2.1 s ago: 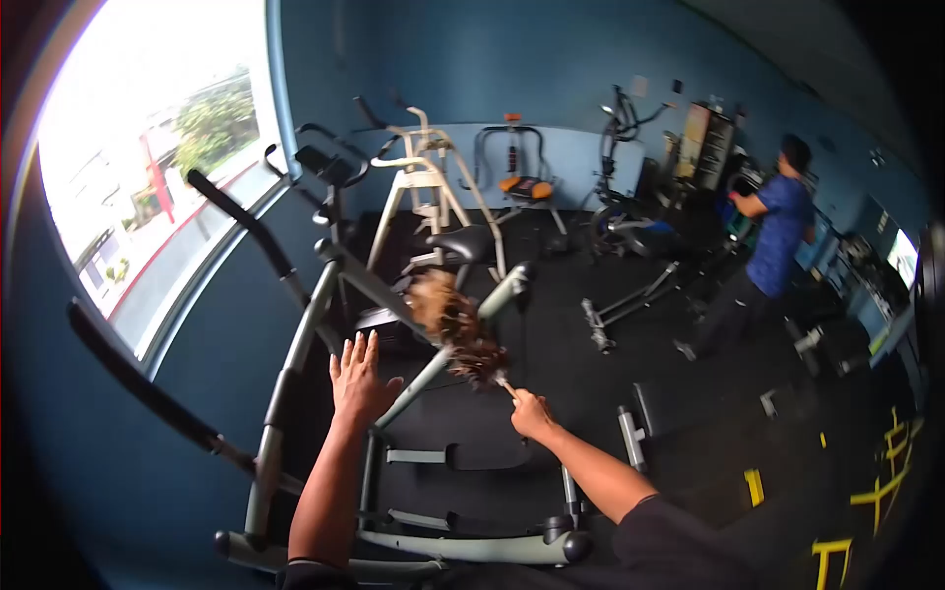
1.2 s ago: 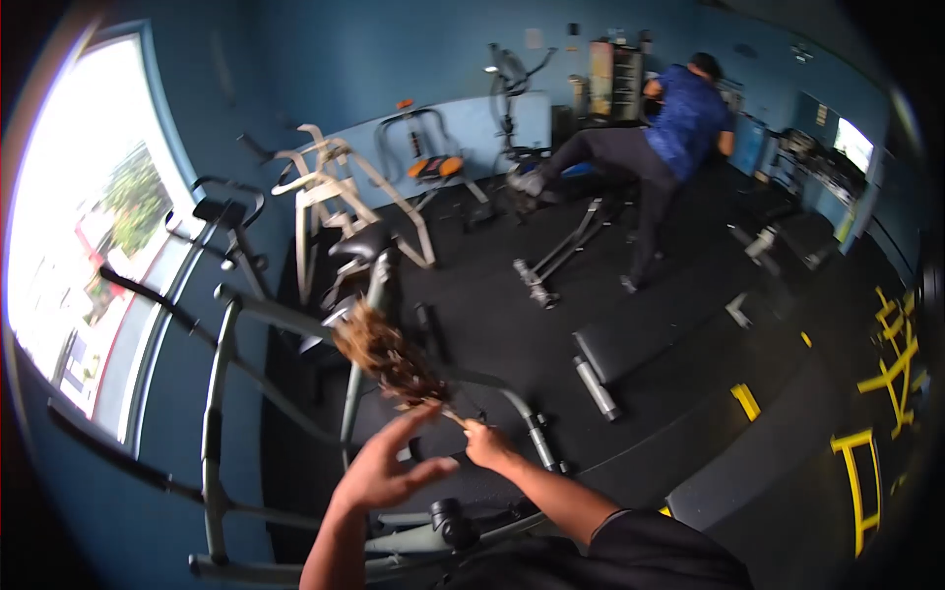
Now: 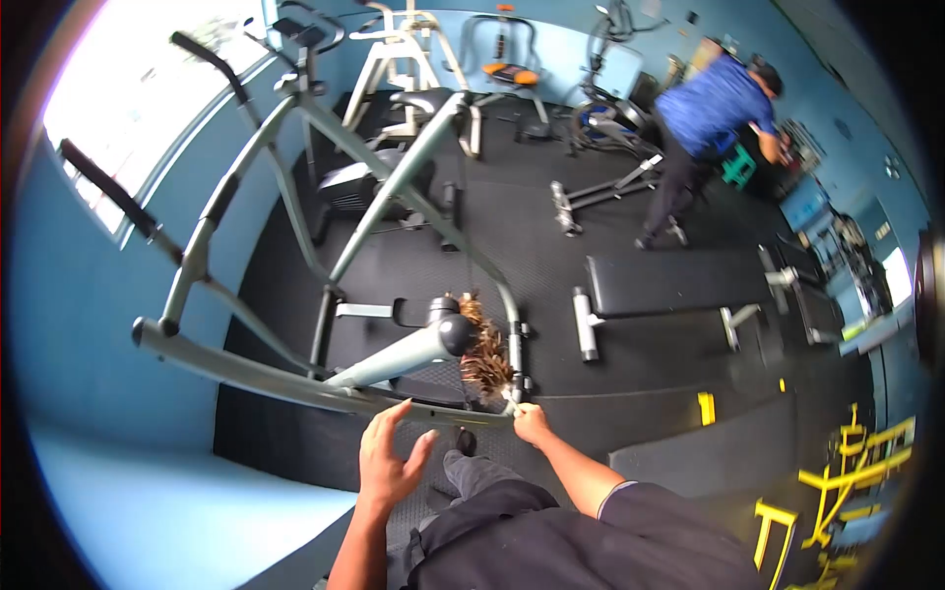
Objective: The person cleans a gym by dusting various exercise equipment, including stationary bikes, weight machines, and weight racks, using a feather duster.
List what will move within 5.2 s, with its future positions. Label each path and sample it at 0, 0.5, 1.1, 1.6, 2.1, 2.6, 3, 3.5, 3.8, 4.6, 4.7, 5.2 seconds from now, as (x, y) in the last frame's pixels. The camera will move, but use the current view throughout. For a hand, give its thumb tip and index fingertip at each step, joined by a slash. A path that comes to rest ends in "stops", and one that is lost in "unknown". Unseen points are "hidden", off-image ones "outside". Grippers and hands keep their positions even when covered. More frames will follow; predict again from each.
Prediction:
brown feather duster: (486, 358) (500, 342) (443, 304) (412, 330) (527, 355) (490, 420) (483, 465) (510, 429) (407, 483) (591, 551) (599, 567) outside
left hand: (430, 437)/(408, 406) (486, 411)/(458, 386) (463, 404)/(432, 384) (455, 413)/(435, 404) (453, 417)/(435, 407) (458, 417)/(440, 407) (450, 418)/(433, 394) (441, 478)/(419, 463) (435, 533)/(412, 521) (574, 530)/(566, 527) (598, 547)/(591, 545) outside
right hand: (516, 413)/(513, 412) (539, 395)/(535, 391) (471, 347)/(463, 337) (456, 362)/(446, 353) (534, 401)/(537, 391) (491, 486)/(490, 479) (518, 525)/(510, 514) (558, 502)/(553, 490) (483, 549)/(474, 537) outside outside outside

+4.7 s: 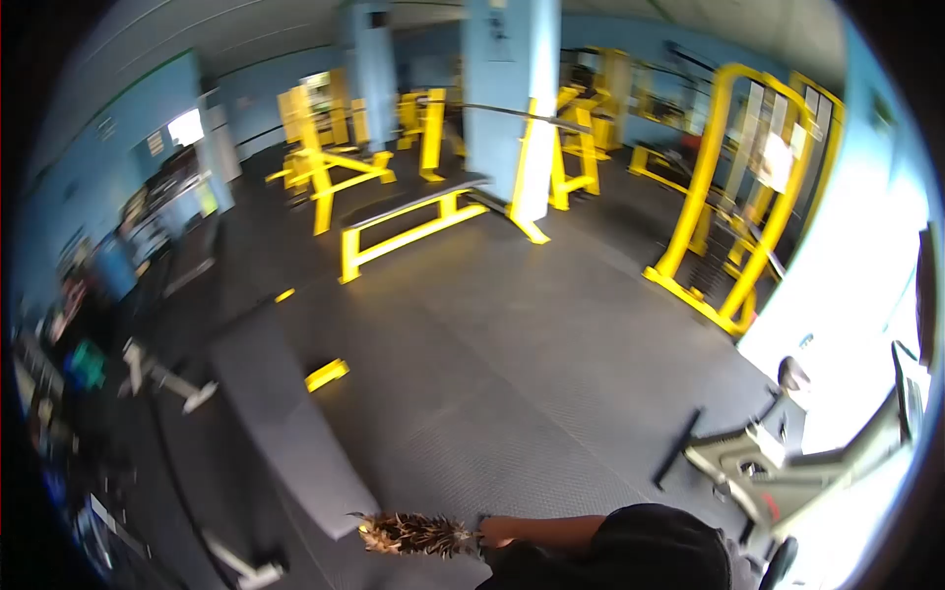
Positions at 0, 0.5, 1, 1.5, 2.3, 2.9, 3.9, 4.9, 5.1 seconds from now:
brown feather duster: (422, 535) (575, 425) (695, 489) (794, 544) outside outside outside hidden hidden
left hand: (390, 588)/(394, 589) (475, 452)/(469, 458) (601, 412)/(594, 407) (729, 460)/(725, 454) (791, 577)/(805, 571) outside outside stops
right hand: (487, 544)/(490, 539) (588, 483)/(586, 484) (640, 536)/(636, 544) (735, 579)/(732, 582) outside outside outside unknown

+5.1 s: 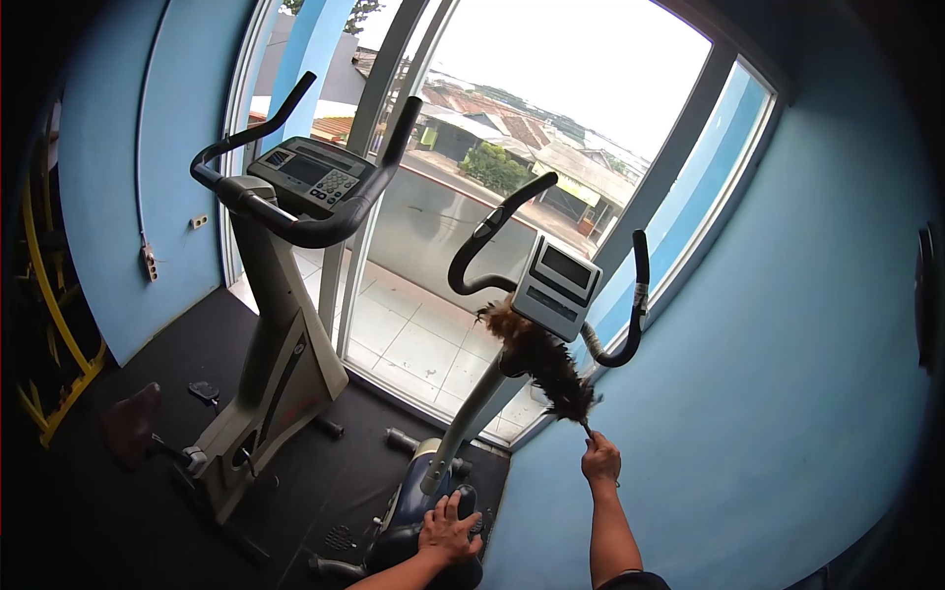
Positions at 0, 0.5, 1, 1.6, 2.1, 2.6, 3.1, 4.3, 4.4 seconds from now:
brown feather duster: (546, 366) (601, 415) (560, 367) (572, 294) (484, 328) (481, 364) (445, 433) (359, 574) (377, 549)
left hand: (477, 538)/(478, 514) (479, 540)/(479, 517) (477, 540)/(479, 519) (480, 539)/(480, 507) (480, 535)/(470, 497) (476, 518)/(455, 484) (481, 526)/(444, 487) outside outside
right hand: (590, 440)/(591, 434) (578, 497)/(574, 499) (548, 436)/(541, 442) (571, 385)/(566, 387) (494, 423)/(489, 427) (492, 476)/(491, 472) (496, 526)/(496, 518) outside outside

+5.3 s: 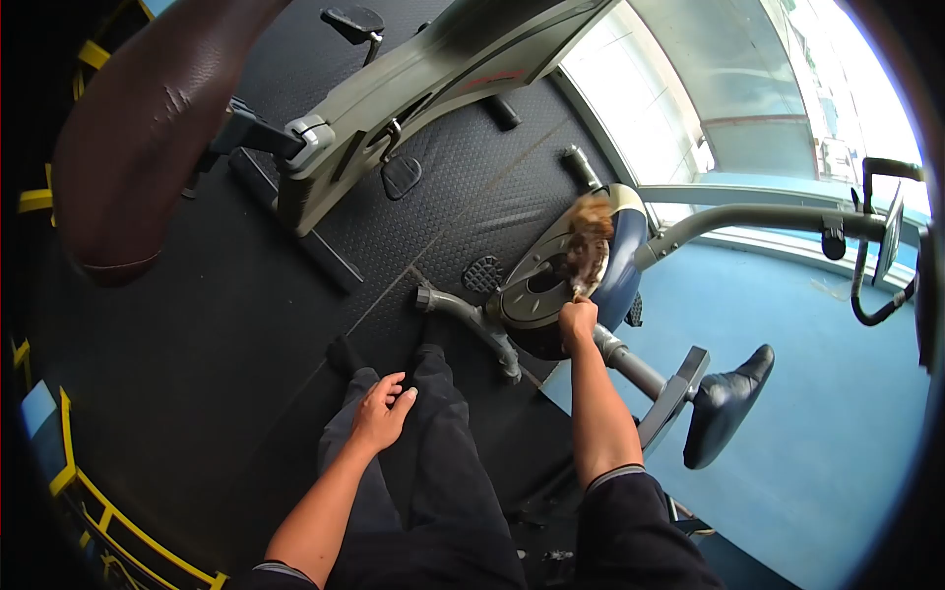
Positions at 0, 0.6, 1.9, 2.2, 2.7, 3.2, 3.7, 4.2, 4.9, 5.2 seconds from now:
brown feather duster: (586, 251) (576, 219) (507, 249) (528, 406) (573, 388) (602, 337) (597, 386) (662, 304) (674, 296) (590, 413)
left hand: (413, 393)/(402, 377) (526, 316)/(517, 309) (483, 379)/(469, 361) (494, 429)/(482, 403) (562, 428)/(577, 400) (587, 406)/(589, 381) (594, 409)/(592, 383) (633, 404)/(626, 372) (582, 433)/(576, 405) (544, 452)/(525, 432)
right hand: (575, 298)/(570, 297) (593, 244)/(588, 247) (507, 330)/(507, 320) (532, 472)/(529, 459) (546, 423)/(546, 414) (578, 375)/(579, 367) (578, 449)/(579, 441) (642, 320)/(638, 318) (639, 349)/(645, 339) (561, 485)/(561, 478)

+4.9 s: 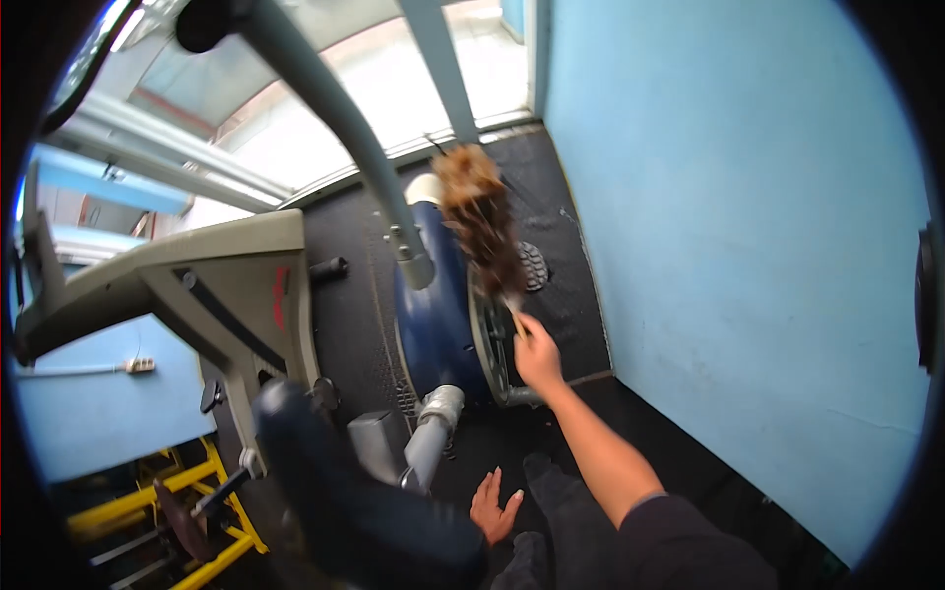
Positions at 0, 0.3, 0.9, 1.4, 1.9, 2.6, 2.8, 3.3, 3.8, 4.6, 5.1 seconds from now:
brown feather duster: (486, 233) (558, 444) outside (168, 554) (137, 506) (237, 509) (257, 497) (223, 456) (290, 488) (312, 486) (289, 487)
left hand: (522, 496)/(497, 470) (492, 534)/(475, 519) outside outside (186, 555)/(177, 545) (179, 535)/(161, 513) (185, 525)/(163, 503) (188, 520)/(186, 508) (186, 512)/(183, 506) stops
right hand: (521, 338)/(521, 315) (583, 537)/(590, 525) outside (215, 577)/(208, 568) (154, 532)/(154, 522) (276, 570)/(275, 560) (295, 561)/(297, 552) (269, 505)/(269, 495) (294, 536)/(296, 535) (314, 524)/(309, 528) (323, 531)/(327, 525)

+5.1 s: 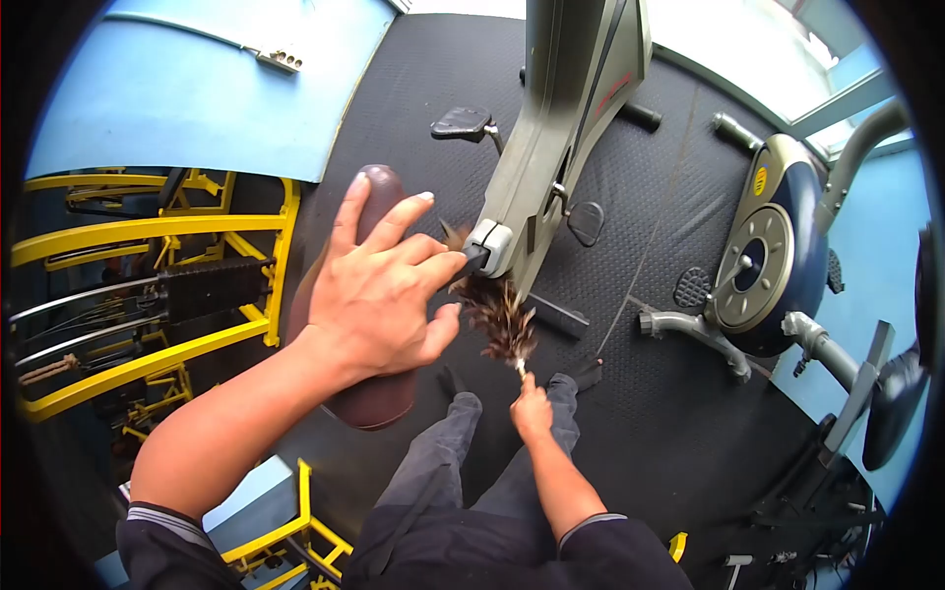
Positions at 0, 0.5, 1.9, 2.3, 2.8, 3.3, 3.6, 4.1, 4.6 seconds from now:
brown feather duster: (498, 307) (444, 302) (461, 216) (443, 212) (414, 67) (477, 44) (497, 13) outside outside
left hand: (449, 307)/(456, 264) (351, 381)/(346, 345) (347, 236)/(369, 198) (378, 155)/(395, 138) (349, 145)/(357, 146) (354, 122)/(363, 127) (388, 92)/(395, 100) (415, 61)/(428, 71) (398, 47)/(413, 54)
right hand: (524, 392)/(528, 384) (423, 373)/(433, 370) (404, 298)/(412, 288) (370, 281)/(386, 276) (414, 70)/(426, 72) (480, 51)/(494, 53) (509, 29)/(515, 31) outside (437, 29)/(463, 13)

